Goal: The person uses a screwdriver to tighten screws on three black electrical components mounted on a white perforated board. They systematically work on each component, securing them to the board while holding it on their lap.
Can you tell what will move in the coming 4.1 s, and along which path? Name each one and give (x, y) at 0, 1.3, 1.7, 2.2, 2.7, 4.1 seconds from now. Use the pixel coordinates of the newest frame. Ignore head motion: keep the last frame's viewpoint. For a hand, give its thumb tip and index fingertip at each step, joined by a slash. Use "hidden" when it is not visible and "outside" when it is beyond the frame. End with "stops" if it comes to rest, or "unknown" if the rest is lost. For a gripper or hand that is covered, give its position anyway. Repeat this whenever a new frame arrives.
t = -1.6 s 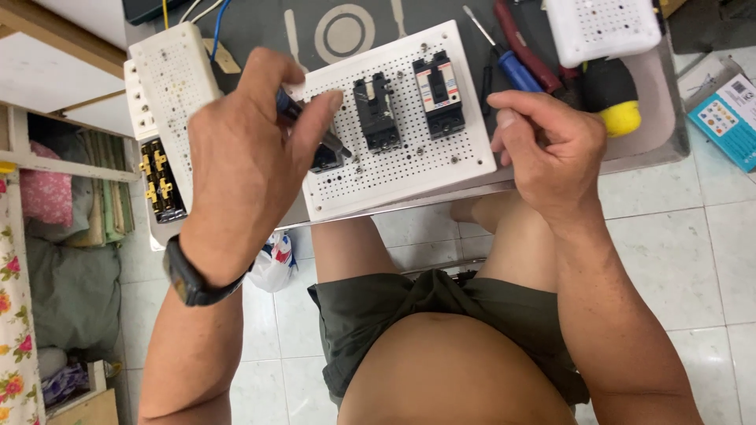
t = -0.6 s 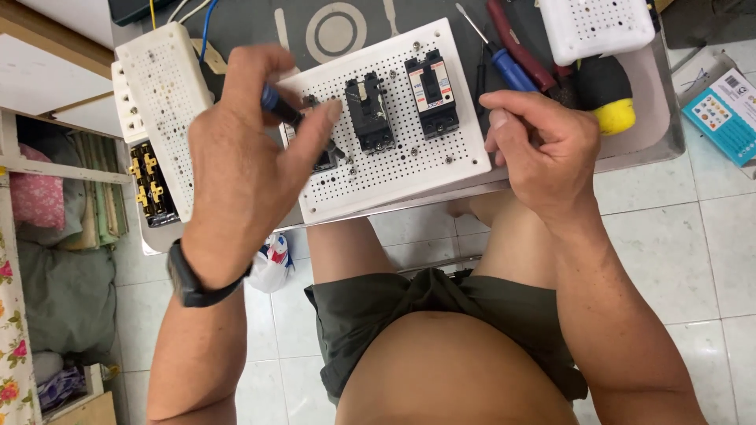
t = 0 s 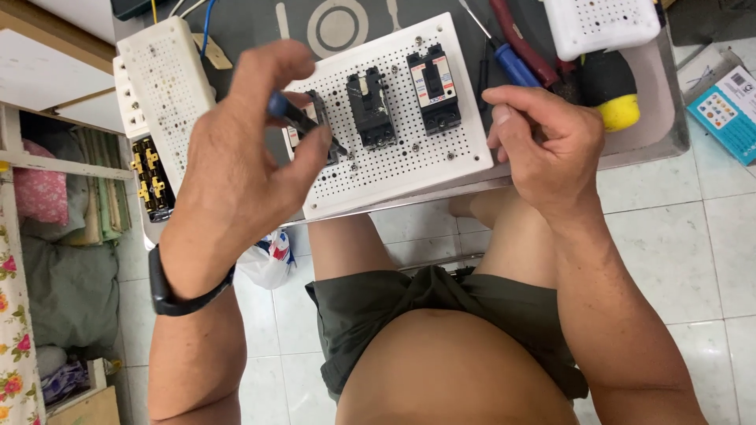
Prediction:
black screwdriver with blue cap: (305, 125) (279, 120) (280, 138) (281, 135) (293, 121) (321, 102)
left hand: (319, 133)/(312, 65) (293, 111)/(252, 64) (287, 129)/(250, 89) (291, 124)/(253, 85) (303, 108)/(274, 70) (334, 66)/(322, 80)

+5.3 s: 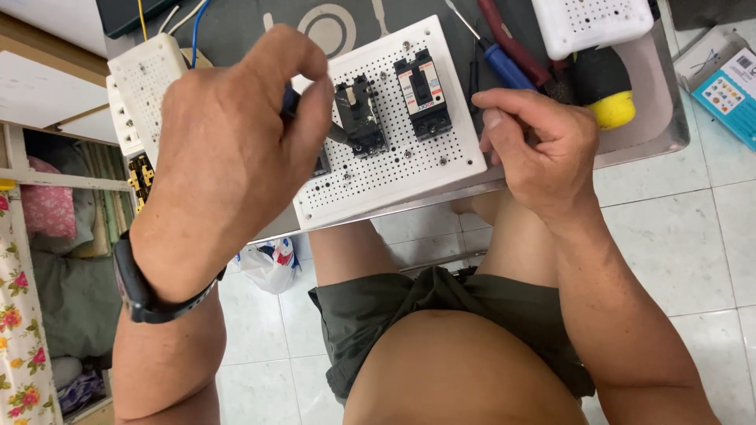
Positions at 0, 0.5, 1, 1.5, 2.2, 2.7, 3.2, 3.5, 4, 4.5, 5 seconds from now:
black screwdriver with blue cap: (310, 117) (318, 119) (311, 113) (317, 120) (315, 119) (319, 117) (298, 124) (324, 110) (310, 111) stops
left hand: (307, 85)/(314, 85) (327, 118)/(335, 80) (351, 90)/(313, 78) (341, 113)/(333, 86) (328, 106)/(316, 112) (332, 114)/(326, 100) (311, 93)/(279, 81) (355, 104)/(326, 54) (335, 105)/(286, 47) (328, 101)/(297, 44) (314, 114)/(306, 31)

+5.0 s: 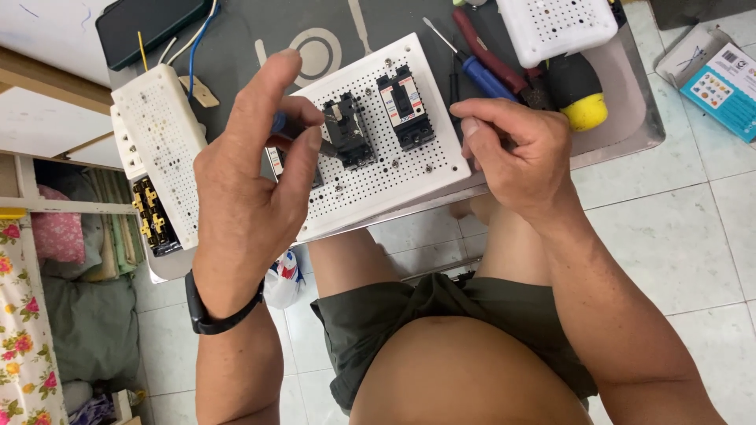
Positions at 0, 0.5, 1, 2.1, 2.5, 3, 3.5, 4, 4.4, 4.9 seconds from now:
left hand: (303, 133)/(288, 60) (344, 144)/(310, 59) (319, 138)/(314, 74) (307, 114)/(289, 105) (332, 125)/(299, 134) (328, 114)/(284, 113) (323, 140)/(292, 61) (296, 141)/(298, 107) (312, 137)/(299, 126) (312, 152)/(321, 137)

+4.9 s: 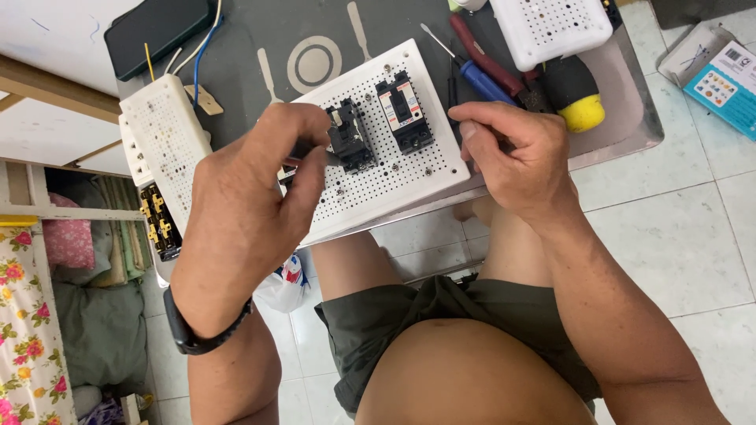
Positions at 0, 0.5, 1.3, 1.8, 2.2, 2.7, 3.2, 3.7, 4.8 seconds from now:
left hand: (310, 158)/(318, 143) (325, 150)/(331, 118) (292, 131)/(293, 105) (306, 135)/(296, 108) (311, 156)/(287, 59) (312, 138)/(304, 102) (319, 137)/(311, 107) (330, 134)/(285, 64) (304, 147)/(308, 106)

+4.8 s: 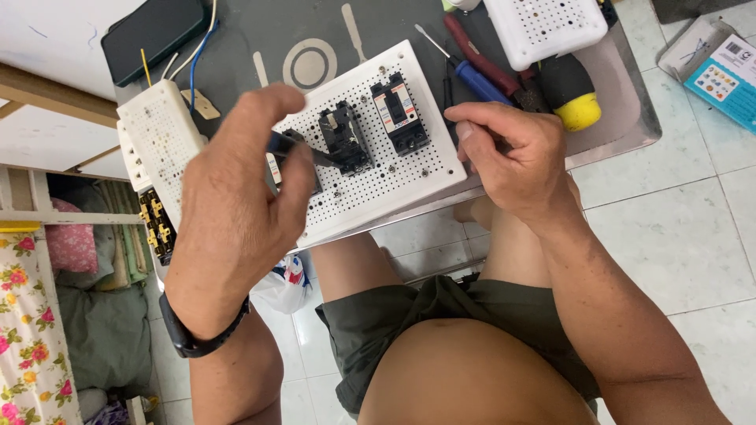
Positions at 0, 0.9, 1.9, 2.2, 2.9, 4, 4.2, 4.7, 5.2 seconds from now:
black screwdriver with blue cap: (298, 150) (289, 147) (305, 150) (313, 155) (294, 154) (294, 150) (297, 149) (307, 154) (296, 151)
left hand: (297, 150)/(301, 109) (286, 116)/(289, 108) (299, 159)/(312, 121) (310, 150)/(332, 131) (322, 134)/(307, 107) (303, 119)/(286, 116) (296, 134)/(299, 115) (321, 165)/(329, 118) (312, 141)/(301, 100)

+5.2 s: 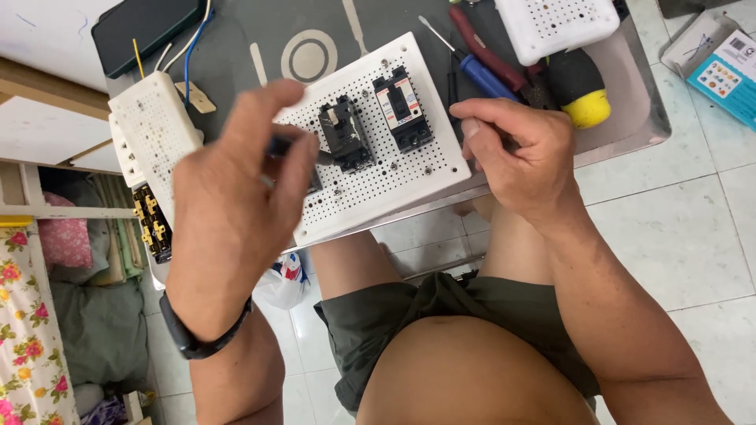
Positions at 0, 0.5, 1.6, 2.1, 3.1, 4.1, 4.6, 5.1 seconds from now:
left hand: (311, 139)/(300, 97) (302, 118)/(276, 109) (295, 136)/(290, 99) (305, 117)/(281, 113) (324, 121)/(293, 86) (298, 125)/(271, 151) (308, 140)/(289, 130) (304, 125)/(269, 149)

